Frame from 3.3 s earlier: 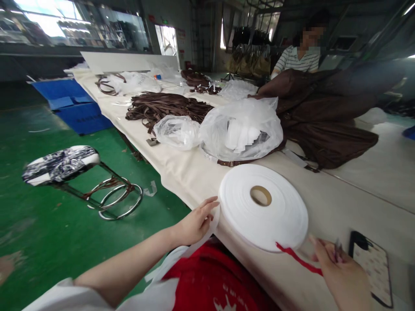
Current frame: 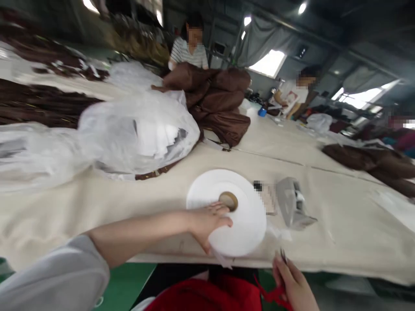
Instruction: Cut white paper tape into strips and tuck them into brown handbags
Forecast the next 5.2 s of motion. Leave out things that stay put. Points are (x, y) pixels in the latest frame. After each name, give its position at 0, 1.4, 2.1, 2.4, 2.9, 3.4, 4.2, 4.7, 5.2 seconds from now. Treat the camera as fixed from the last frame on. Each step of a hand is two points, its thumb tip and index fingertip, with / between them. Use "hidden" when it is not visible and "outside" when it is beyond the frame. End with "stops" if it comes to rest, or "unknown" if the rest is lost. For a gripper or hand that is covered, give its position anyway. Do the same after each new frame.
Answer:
thread snips with red ribbon: (284, 259) (248, 267) (244, 264) (241, 264) (242, 262) (242, 267) (239, 263) (244, 267) (238, 268)
left hand: (207, 258)/(231, 228) (229, 261)/(227, 259) (227, 263)/(232, 258) (228, 261)/(232, 257) (232, 262)/(230, 258) (233, 266)/(233, 262) (230, 265)/(230, 265) (225, 264)/(226, 265) (224, 267)/(226, 265)
right hand: (280, 266)/(278, 288) (250, 270)/(251, 272) (248, 265)/(251, 272) (248, 265)/(243, 261) (245, 264)/(244, 264) (244, 267)/(244, 266) (242, 267)/(243, 265) (247, 271)/(245, 264) (248, 267)/(241, 265)

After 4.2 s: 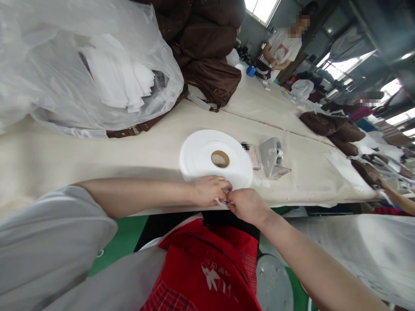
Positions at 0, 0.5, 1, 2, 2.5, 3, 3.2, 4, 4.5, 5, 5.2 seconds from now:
thread snips with red ribbon: (228, 202) (233, 204) (228, 205) (221, 207) (235, 219) (235, 207) (235, 207) (225, 203) (228, 207) stops
bunch of cut white tape strips: (221, 201) (222, 198) (219, 199) (217, 200) (213, 205) (215, 204) (215, 203) (216, 199) (222, 202) (217, 205) (217, 205)
left hand: (221, 204)/(221, 204) (216, 204)/(217, 204) (217, 206)/(218, 205) (215, 207)/(215, 206) (211, 207)/(214, 207) (212, 206)/(215, 207) (213, 207)/(215, 206) (215, 204)/(221, 200) (220, 204)/(218, 203) (215, 206)/(217, 207) (215, 206)/(217, 208)
right hand: (231, 204)/(231, 203) (236, 205)/(233, 202) (236, 203)/(230, 203) (226, 203)/(224, 205) (237, 219)/(236, 219) (235, 208)/(234, 207) (235, 207)/(234, 206) (227, 203)/(225, 200) (233, 205)/(230, 205) (230, 204)/(228, 205) (229, 204)/(227, 204)

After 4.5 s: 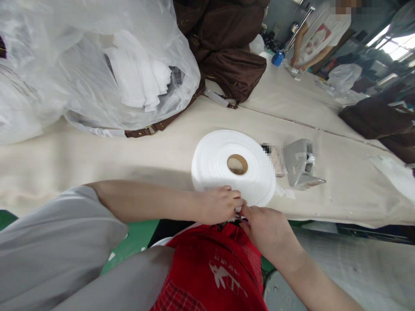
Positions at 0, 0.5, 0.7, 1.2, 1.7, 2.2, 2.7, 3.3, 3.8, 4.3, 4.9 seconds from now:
thread snips with red ribbon: (243, 220) (241, 219) (241, 218) (242, 221) (237, 220) (243, 228) (251, 223) (247, 218) (242, 219) stops
bunch of cut white tape strips: (236, 213) (231, 216) (231, 216) (229, 218) (228, 219) (225, 220) (226, 221) (226, 221) (230, 216) stops
left hand: (234, 216)/(231, 213) (229, 216)/(231, 217) (228, 217)/(230, 219) (225, 219)/(228, 221) (224, 219)/(229, 222) (221, 222)/(227, 223) (221, 223)/(226, 222) (221, 221)/(226, 222) (227, 221)/(232, 217) (232, 218)/(239, 219) (232, 222)/(233, 219)
right hand: (249, 218)/(245, 218) (246, 217)/(243, 217) (244, 217)/(242, 216) (249, 222)/(245, 222) (245, 221)/(242, 220) (247, 229)/(246, 229) (252, 224)/(250, 221) (248, 220)/(248, 218) (246, 218)/(243, 216) (246, 221)/(246, 218) (246, 220)/(244, 220)

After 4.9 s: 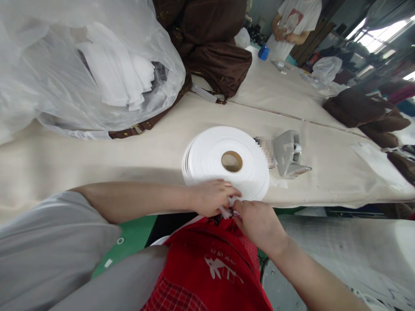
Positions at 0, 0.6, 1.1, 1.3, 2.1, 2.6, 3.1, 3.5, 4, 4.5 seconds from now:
bunch of cut white tape strips: (225, 211) (224, 211) (224, 211) (223, 211) (221, 212) (219, 214) (219, 214) (217, 216) (218, 215) (219, 213)
left hand: (226, 214)/(227, 212) (225, 214)/(225, 212) (221, 212)/(225, 214) (220, 212)/(226, 214) (217, 211)/(222, 214) (216, 213)/(222, 216) (215, 215)/(221, 215) (212, 217)/(220, 217) (213, 216)/(220, 216) (214, 214)/(221, 214)
right hand: (239, 211)/(237, 211) (237, 211)/(237, 211) (239, 213)/(238, 213) (238, 213)/(237, 212) (235, 211)/(233, 213) (238, 218)/(238, 218) (234, 213)/(233, 213) (236, 219)/(238, 221) (242, 215)/(243, 214) (236, 211)/(236, 208)

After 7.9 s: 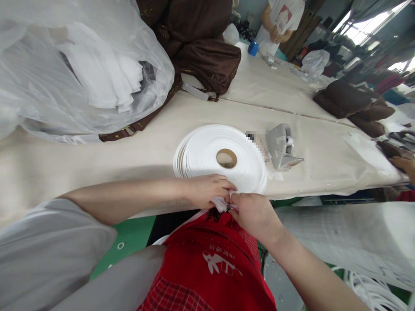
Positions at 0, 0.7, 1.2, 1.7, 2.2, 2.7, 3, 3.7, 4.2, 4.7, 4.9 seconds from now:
thread snips with red ribbon: (233, 206) (228, 206) (228, 207) (239, 215) (237, 207) (235, 206) (235, 207) (232, 207) (227, 205) stops
left hand: (219, 206)/(229, 205) (216, 207)/(221, 209) (214, 209)/(220, 211) (210, 208)/(216, 211) (210, 209)/(215, 211) (210, 209)/(216, 209) (215, 205)/(222, 205) (216, 206)/(220, 207) (215, 207)/(222, 208) (210, 205)/(219, 209) (210, 206)/(218, 209)
right hand: (235, 206)/(234, 204) (232, 205)/(232, 206) (232, 202)/(231, 203) (238, 215)/(238, 213) (239, 209)/(240, 208) (237, 206)/(238, 206) (235, 209)/(236, 206) (237, 207)/(237, 207) (234, 203)/(231, 203) stops

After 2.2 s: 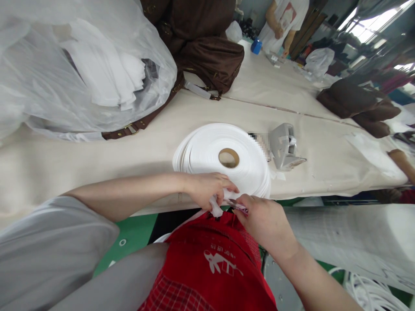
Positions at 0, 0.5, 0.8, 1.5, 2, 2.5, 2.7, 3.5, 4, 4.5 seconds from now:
thread snips with red ribbon: (239, 206) (237, 206) (237, 207) (234, 206) (229, 205) (228, 205) (228, 205) (238, 220) (239, 207) (237, 206)
left hand: (212, 209)/(217, 210) (212, 208)/(218, 209) (216, 204)/(224, 204) (217, 205)/(221, 206) (216, 206)/(223, 207) (212, 204)/(221, 208) (212, 205)/(220, 209) stops
right hand: (240, 208)/(242, 207) (239, 206)/(239, 205) (236, 208)/(238, 205) (239, 206)/(238, 206) (236, 203)/(233, 203) (233, 203)/(232, 204) (233, 204)/(231, 204) (237, 219)/(239, 219) (239, 209)/(241, 209) (239, 207)/(239, 205)

